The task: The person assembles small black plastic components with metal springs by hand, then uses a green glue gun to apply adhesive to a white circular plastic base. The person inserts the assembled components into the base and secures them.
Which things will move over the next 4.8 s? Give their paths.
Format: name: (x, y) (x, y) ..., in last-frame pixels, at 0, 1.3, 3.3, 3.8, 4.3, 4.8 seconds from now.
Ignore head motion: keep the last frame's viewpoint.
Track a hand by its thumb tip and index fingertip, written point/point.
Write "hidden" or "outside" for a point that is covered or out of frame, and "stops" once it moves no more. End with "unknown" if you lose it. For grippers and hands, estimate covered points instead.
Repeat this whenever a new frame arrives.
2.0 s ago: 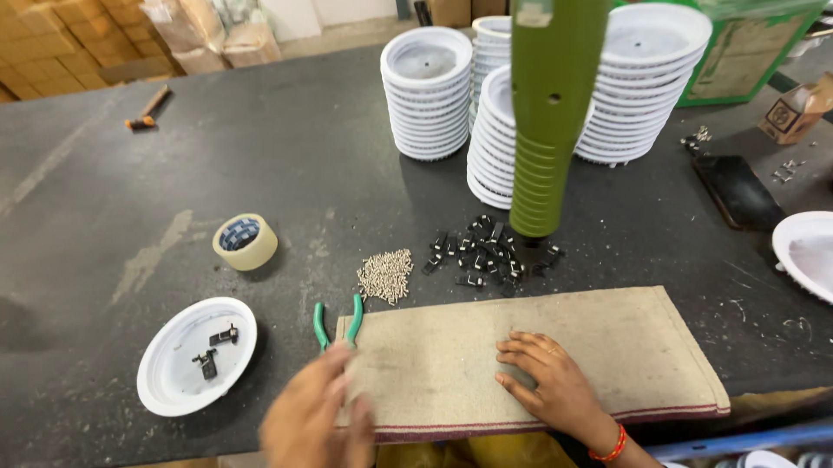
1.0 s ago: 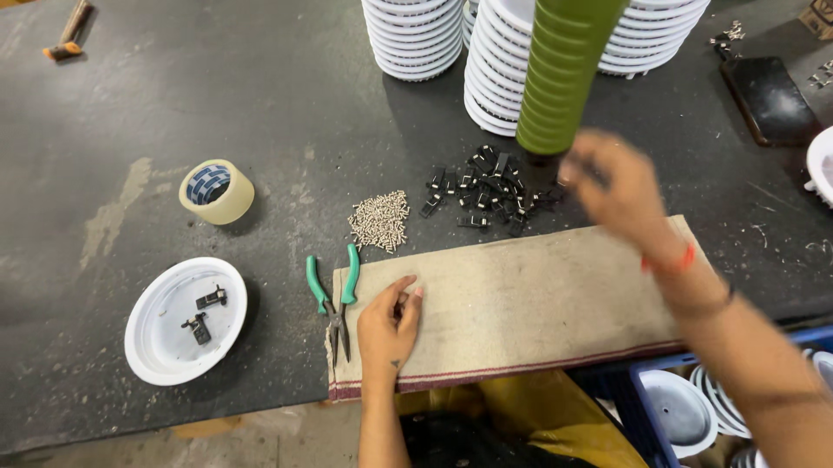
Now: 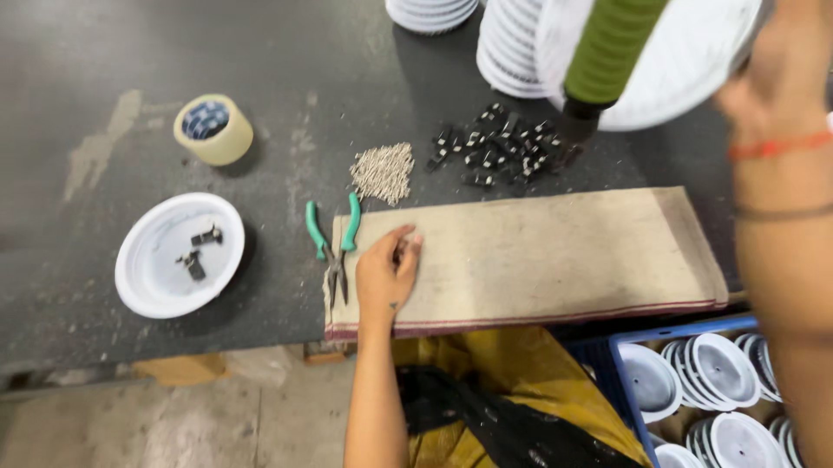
white circular plastic base: hidden (469, 248) (469, 248) (469, 248) (459, 223) (457, 214)
green electric screwdriver: (609, 55) (609, 55) (609, 55) (613, 90) (618, 128) (600, 141)
left hand: (418, 241)/(411, 230) (404, 240)/(395, 230) (394, 228)/(391, 218) (419, 216)/(406, 207) (429, 210)/(417, 200) (429, 207)/(420, 199)

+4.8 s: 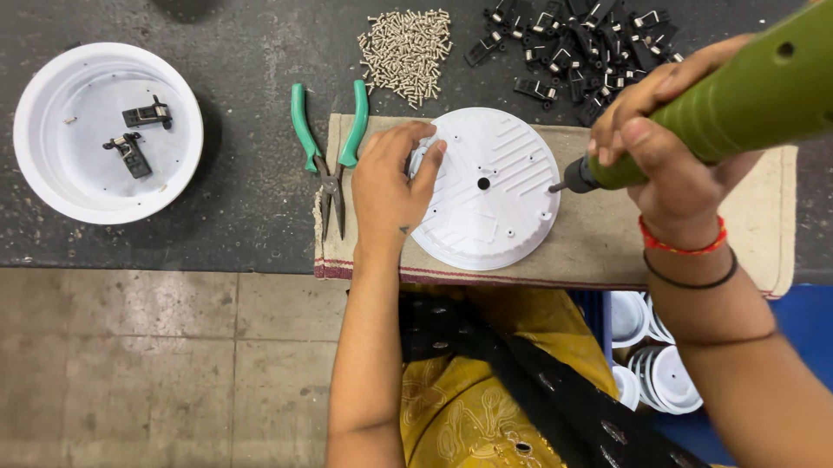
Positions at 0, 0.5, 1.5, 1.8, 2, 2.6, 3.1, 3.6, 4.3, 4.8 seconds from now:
white circular plastic base: (484, 187) (485, 188) (482, 196) (474, 195) (468, 194) (481, 189) (493, 187) (495, 186) (449, 177) (455, 190)
green electric screwdriver: (722, 104) (714, 118) (717, 151) (604, 193) (598, 181) (652, 168) outside hidden hidden hidden
black plastic spring clip: (535, 90) (535, 90) (535, 90) (535, 90) (535, 90) (535, 90) (535, 90) (535, 90) (549, 87) (563, 131)
left hand: (441, 145)/(430, 130) (443, 148)/(430, 133) (440, 150)/(429, 140) (437, 145)/(426, 132) (431, 143)/(420, 129) (440, 137)/(426, 125) (452, 138)/(440, 124) (451, 140)/(445, 128) (439, 132)/(433, 107) (424, 185)/(434, 168)
right hand: (637, 119)/(683, 87) (619, 141)/(665, 102) (625, 167)/(671, 129) (614, 144)/(615, 172) (609, 133)/(609, 164) (656, 142)/(653, 112) outside (673, 30)/(658, 17) (536, 93)/(544, 76) (550, 144)/(562, 126)

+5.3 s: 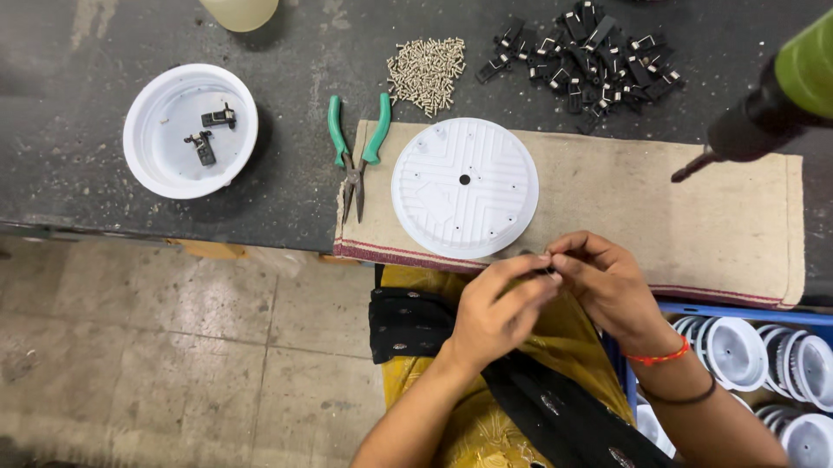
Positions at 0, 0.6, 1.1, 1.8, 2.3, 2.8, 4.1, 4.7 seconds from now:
black plastic spring clip: (548, 264) (531, 260) (528, 260) (531, 254) (530, 255) (526, 260) (526, 255) (527, 254)
left hand: (544, 291)/(552, 274) (519, 268)/(519, 250) (512, 264)/(514, 251) (514, 262)/(517, 256) (515, 259)/(513, 246) (511, 262)/(509, 247) (512, 262)/(513, 246) (516, 263)/(515, 243)
right hand: (565, 260)/(556, 252) (541, 266)/(540, 251) (539, 265)/(540, 253) (543, 259)/(549, 250) stops

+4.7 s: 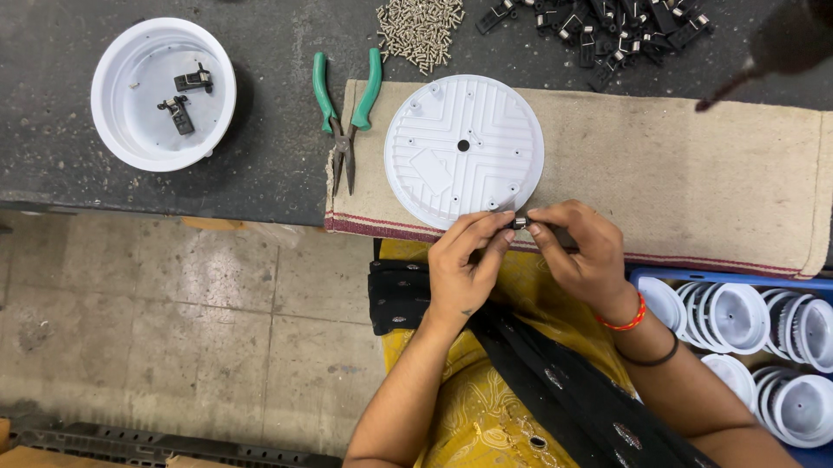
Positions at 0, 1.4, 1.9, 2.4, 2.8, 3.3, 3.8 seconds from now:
left hand: (509, 233)/(507, 212) (520, 228)/(513, 209) (510, 226)/(505, 205) (503, 239)/(529, 207) (503, 238)/(530, 206) (503, 240)/(529, 209) (507, 228)/(516, 203)
right hand: (535, 225)/(537, 214) (540, 218)/(539, 215) (549, 217)/(545, 211) (551, 221)/(548, 212) (563, 215)/(560, 208) (564, 215)/(559, 207) (554, 217)/(553, 210)

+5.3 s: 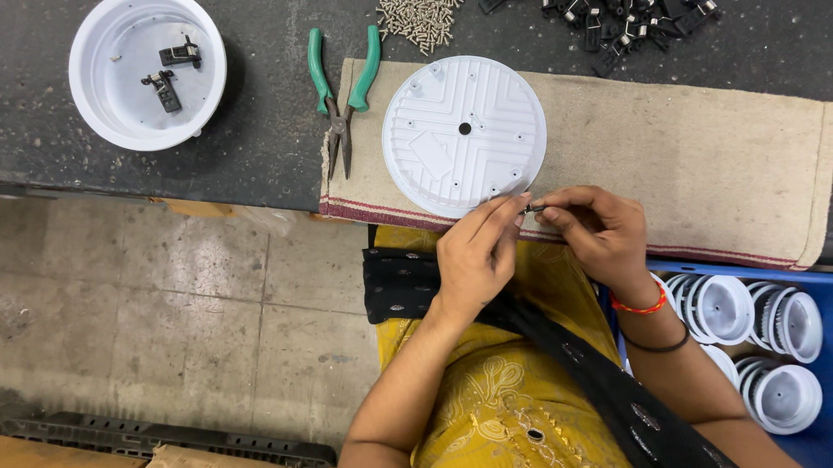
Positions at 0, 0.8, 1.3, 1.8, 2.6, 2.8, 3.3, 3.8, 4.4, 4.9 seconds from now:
right hand: (550, 211)/(550, 202) (551, 209)/(550, 202) (553, 209)/(553, 200) (553, 213)/(551, 203) (545, 217)/(549, 208) (542, 221)/(546, 210) (541, 225)/(545, 210) (543, 224)/(544, 211) stops

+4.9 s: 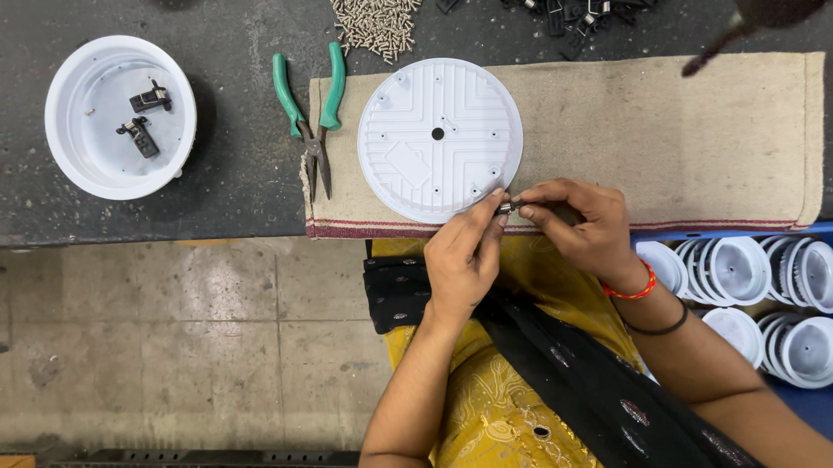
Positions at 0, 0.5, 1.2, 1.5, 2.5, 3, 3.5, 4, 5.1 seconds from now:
left hand: (501, 217)/(498, 191) (499, 216)/(497, 190) (499, 215)/(492, 187) (496, 215)/(481, 195) (489, 215)/(476, 193) (505, 222)/(486, 187) (508, 231)/(496, 182) (512, 226)/(516, 179) (508, 227)/(515, 180)
right hand: (527, 210)/(528, 198) (527, 209)/(527, 198) (525, 208)/(527, 197) (523, 207)/(521, 195) (521, 214)/(521, 204) (518, 227)/(522, 213) (520, 248)/(510, 199) (525, 245)/(516, 192) (516, 242)/(519, 198)

